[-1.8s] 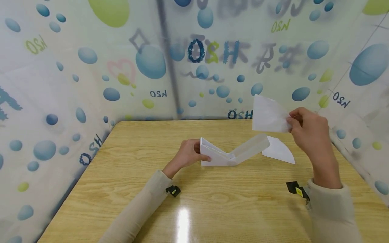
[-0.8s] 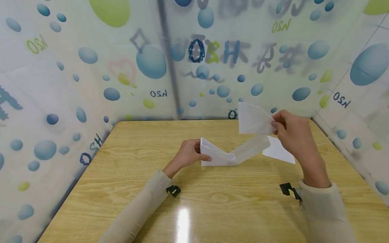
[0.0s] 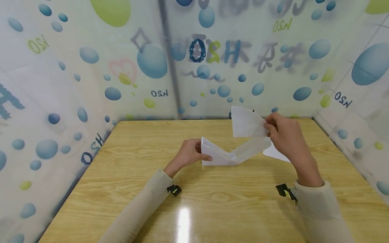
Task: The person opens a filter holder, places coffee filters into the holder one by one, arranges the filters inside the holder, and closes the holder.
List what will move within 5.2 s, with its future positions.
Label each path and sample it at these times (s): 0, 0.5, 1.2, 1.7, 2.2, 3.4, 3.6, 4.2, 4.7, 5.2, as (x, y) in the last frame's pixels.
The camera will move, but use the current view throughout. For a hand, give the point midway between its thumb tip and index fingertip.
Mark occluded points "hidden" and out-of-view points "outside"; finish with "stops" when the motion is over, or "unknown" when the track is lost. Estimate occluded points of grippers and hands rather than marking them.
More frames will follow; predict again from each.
white paper coffee filter: (247, 124) (242, 125) (235, 128) (231, 130) (227, 131) (219, 136) (218, 137) (215, 142) stops
right hand: (262, 125) (257, 126) (249, 129) (245, 130) (241, 131) (232, 137) (230, 138) (227, 142) (226, 144) (225, 146)

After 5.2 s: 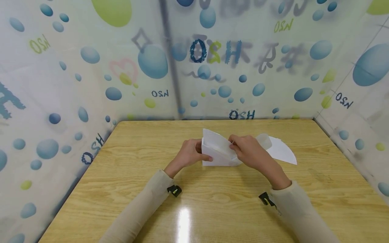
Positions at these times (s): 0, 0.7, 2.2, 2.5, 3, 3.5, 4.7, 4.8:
white paper coffee filter: (216, 144) (216, 145) (215, 150) (215, 150) (215, 151) stops
right hand: (226, 147) (226, 148) (226, 152) (225, 152) (225, 152) (225, 153) (222, 155) (222, 155)

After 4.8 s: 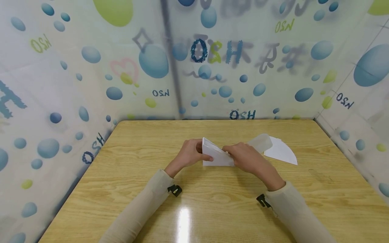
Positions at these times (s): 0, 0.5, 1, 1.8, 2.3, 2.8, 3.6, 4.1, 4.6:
right hand: (222, 155) (222, 157) (222, 157) (226, 151) (234, 141) (245, 131) (262, 126) (269, 126) (273, 129)

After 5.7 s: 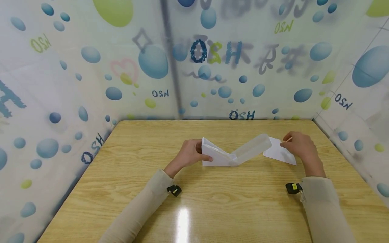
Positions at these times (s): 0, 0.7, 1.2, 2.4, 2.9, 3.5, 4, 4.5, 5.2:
white paper coffee filter: (280, 151) (280, 151) (280, 152) (279, 149) (281, 146) (282, 141) (282, 136) (281, 132) (278, 125)
right hand: (280, 142) (284, 150) (285, 153) (285, 153) (288, 148) (290, 143) (290, 140) (288, 136) (287, 130)

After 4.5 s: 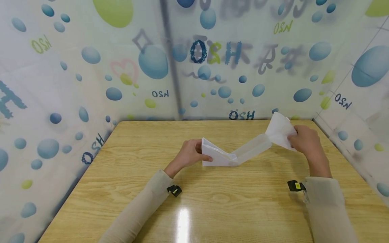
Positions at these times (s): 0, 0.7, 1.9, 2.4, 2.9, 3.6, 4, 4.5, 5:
white paper coffee filter: (280, 132) (278, 125) (274, 118) (268, 119) (261, 121) (254, 123) (252, 124) (248, 124) (243, 126)
right hand: (288, 136) (287, 130) (284, 126) (279, 127) (270, 127) (261, 127) (259, 127) (256, 128) (251, 129)

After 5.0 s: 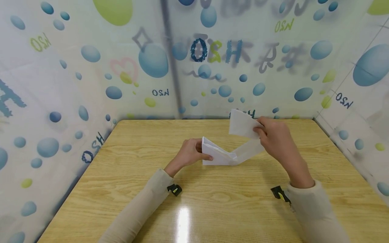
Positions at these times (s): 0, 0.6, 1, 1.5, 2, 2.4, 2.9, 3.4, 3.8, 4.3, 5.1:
white paper coffee filter: (244, 125) (236, 129) (232, 131) (226, 133) (223, 135) (221, 137) (218, 140) (217, 144) (216, 147) stops
right hand: (251, 129) (243, 131) (240, 133) (235, 135) (231, 137) (229, 138) (226, 139) (225, 142) (224, 143) stops

